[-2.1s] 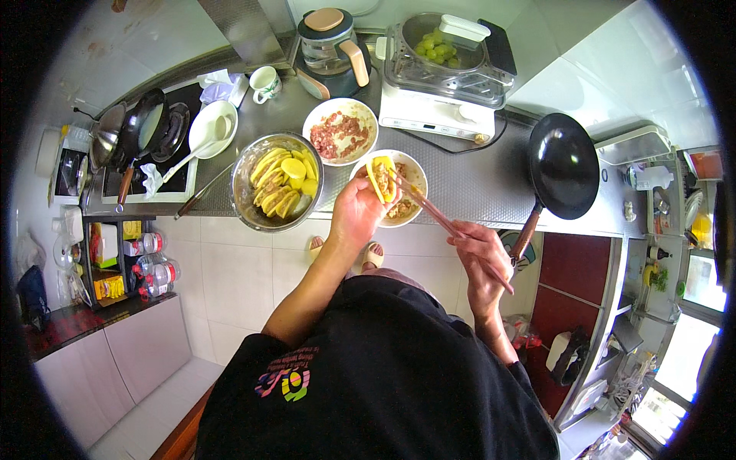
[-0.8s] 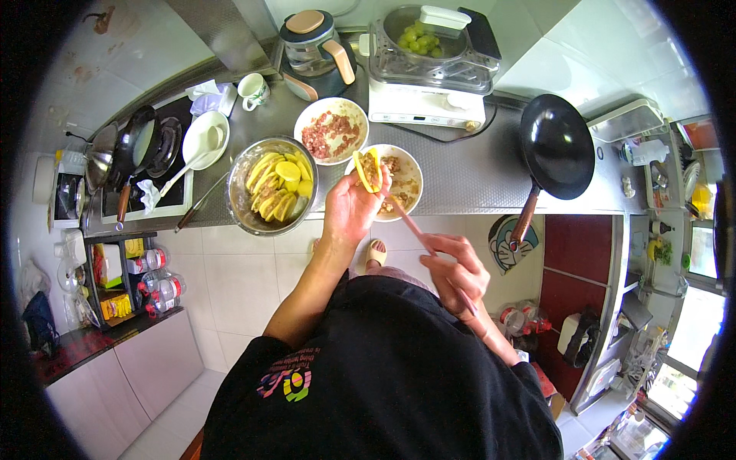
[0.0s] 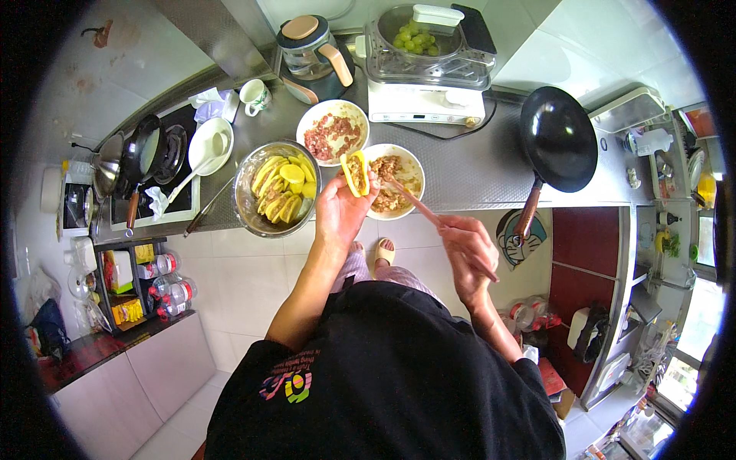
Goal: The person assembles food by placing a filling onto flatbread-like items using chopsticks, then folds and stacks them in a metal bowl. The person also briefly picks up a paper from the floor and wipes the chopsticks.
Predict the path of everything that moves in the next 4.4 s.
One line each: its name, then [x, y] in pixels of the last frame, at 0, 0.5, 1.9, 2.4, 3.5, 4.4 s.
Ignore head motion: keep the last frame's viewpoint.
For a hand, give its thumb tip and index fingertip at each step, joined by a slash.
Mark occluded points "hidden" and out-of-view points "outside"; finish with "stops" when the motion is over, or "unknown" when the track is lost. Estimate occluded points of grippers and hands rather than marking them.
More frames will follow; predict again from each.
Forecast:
yellow stuffed slice: [355, 174] [348, 168] [361, 153] [521, 149] [631, 159] [641, 202]
pink chopstick: [443, 227] [431, 226] [478, 241] hidden hidden hidden
pink chopstick: [445, 225] [434, 224] [433, 204] stops
small steel bowl: hidden hidden [666, 170] [666, 170] [655, 166] [654, 158]
left hand: [341, 176]/[356, 161] [334, 171]/[353, 158] [354, 154]/[367, 139] [520, 150]/[522, 133] [635, 161]/[626, 142] [640, 206]/[638, 191]
right hand: [445, 238]/[444, 232] [448, 242]/[442, 239] [496, 251]/[494, 254] [591, 225]/[586, 227] [662, 166]/[663, 173] [660, 150]/[662, 146]

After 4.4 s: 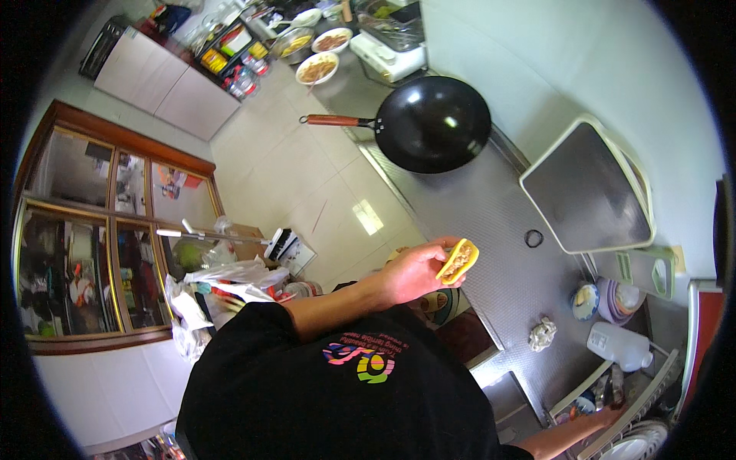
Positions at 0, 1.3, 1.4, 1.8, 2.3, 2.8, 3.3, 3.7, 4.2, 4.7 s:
yellow stuffed slice: [458, 262] [244, 116] [245, 107] [265, 71] [290, 58] [357, 81] [366, 85] [367, 82] [367, 86] [359, 74]
small steel bowl: [608, 389] [330, 74] [340, 85] [361, 100] [346, 89] stops
left hand: [445, 255]/[468, 244] [241, 120]/[252, 112] [243, 109]/[253, 102] [265, 74]/[280, 69] [291, 69]/[310, 69] [356, 91]/[363, 88] [365, 91]/[368, 84] [367, 90]/[372, 81] [366, 94]/[373, 82] [362, 82]/[374, 70]
right hand: [624, 389]/[632, 389] [332, 101]/[330, 97] [337, 107]/[336, 104] [349, 124]/[349, 119] [317, 87]/[328, 75] [361, 91]/[368, 87] [375, 95]/[378, 91] [375, 93]/[379, 89] [376, 96]/[382, 90] [337, 100]/[344, 92]

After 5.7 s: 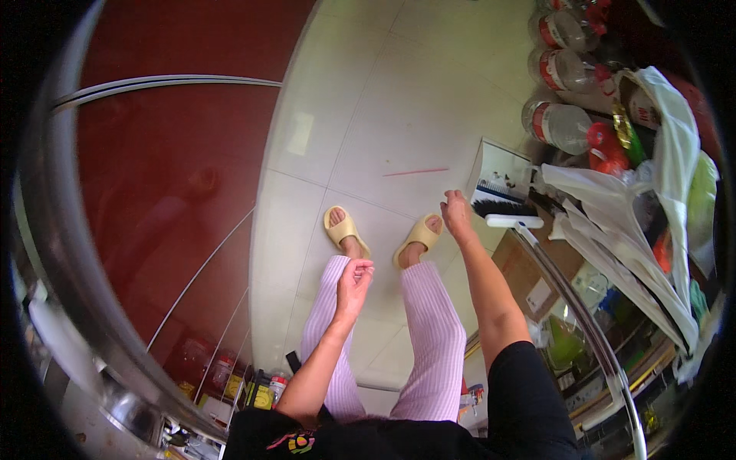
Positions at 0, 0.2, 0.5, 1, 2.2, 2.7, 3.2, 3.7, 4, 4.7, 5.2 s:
pink chopstick: [416, 171] [416, 171] [414, 175] [437, 218] outside outside outside hidden hidden hidden hidden
white paper tissue: hidden hidden hidden hidden [93, 436] [95, 393] [78, 413] hidden hidden hidden hidden
left hand: [370, 269]/[369, 263] [381, 248]/[379, 243] [392, 233]/[393, 226] [405, 268]/[397, 249] outside outside outside outside unknown
right hand: [443, 204]/[446, 194] [427, 179]/[429, 176] [423, 176]/[424, 173] [427, 229]/[430, 231] unknown

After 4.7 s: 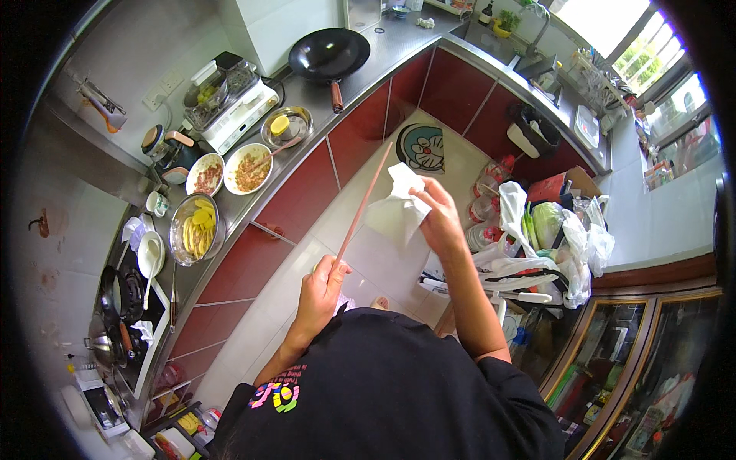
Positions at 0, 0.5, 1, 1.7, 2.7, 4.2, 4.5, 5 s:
pink chopstick: [359, 213] [378, 202] [378, 211] [379, 212] [335, 282] [347, 274] stops
white paper tissue: [398, 205] [364, 230] [425, 171] [403, 199] [400, 256] [371, 250] [365, 248] [365, 272]
left hand: [342, 265]/[343, 273] [354, 256]/[351, 257] [355, 258]/[355, 261] [362, 262]/[361, 265] [339, 279]/[345, 282] [354, 274]/[360, 276] stops
right hand: [416, 186]/[408, 181] [366, 219]/[364, 220] [432, 179]/[421, 173] [407, 203]/[398, 203] [399, 268]/[399, 271] [376, 259]/[377, 256] [370, 256]/[371, 252] [369, 276]/[369, 275]

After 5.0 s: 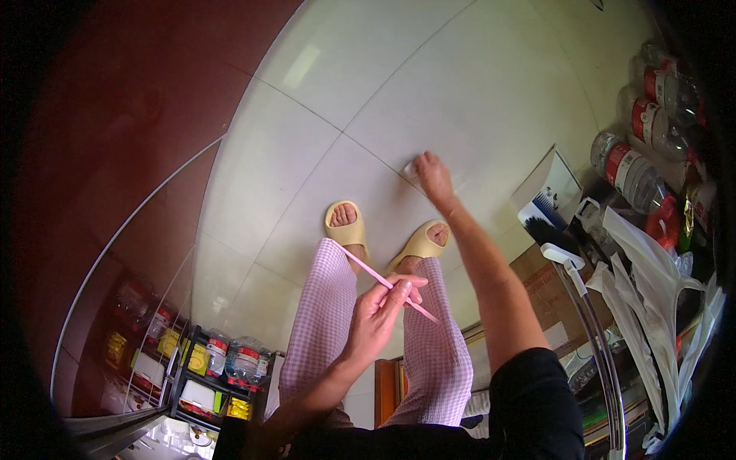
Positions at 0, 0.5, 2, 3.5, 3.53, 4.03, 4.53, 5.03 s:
pink chopstick: [384, 281] [369, 282] hidden hidden hidden hidden hidden hidden
white paper tissue: [411, 169] [453, 241] hidden hidden hidden hidden hidden hidden
left hand: [403, 284]/[423, 283] [375, 281]/[388, 278] unknown
right hand: [416, 167]/[416, 164] [456, 242]/[451, 234] unknown

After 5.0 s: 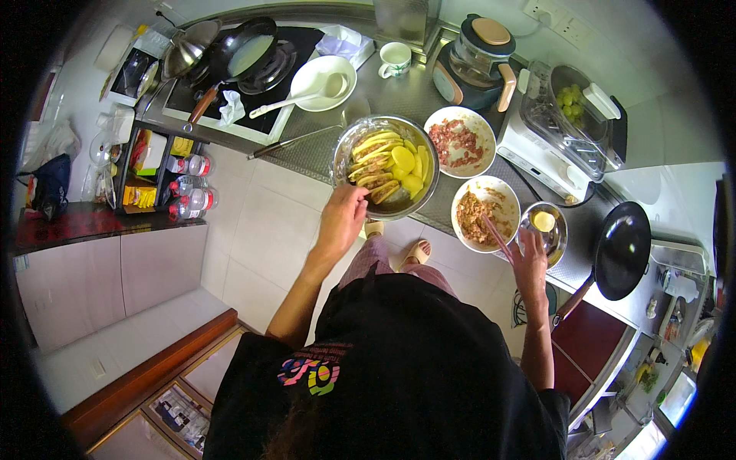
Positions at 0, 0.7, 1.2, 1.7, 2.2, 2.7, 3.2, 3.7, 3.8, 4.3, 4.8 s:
yellow stuffed slice: [544, 221] [544, 221] [544, 221] [544, 221] [544, 221] [538, 216] [537, 217] [544, 212] [546, 211] [550, 208] [551, 207]
yellow stuffed slice: [384, 192] [384, 192] [372, 189] [461, 190] [546, 229] [542, 221] [540, 223] [547, 220] [548, 219] [550, 216] [552, 214]
left hand: [364, 203]/[365, 192] [344, 199]/[347, 189] [335, 198]/[340, 190] [371, 179]/[378, 169] [532, 236]/[531, 218] [527, 219]/[522, 209] [527, 221]/[521, 206] [526, 226]/[531, 204] [525, 225]/[532, 201] [448, 210]/[458, 201] [375, 189]/[382, 172]
right hand: [513, 244]/[520, 234] [401, 189]/[398, 178] [384, 198]/[383, 192] [456, 203]/[462, 187] [540, 231]/[547, 224] [534, 221]/[547, 217] [531, 222]/[541, 220] [536, 226]/[550, 213] [539, 226]/[551, 213] [549, 223]/[561, 208] [550, 222]/[561, 203]

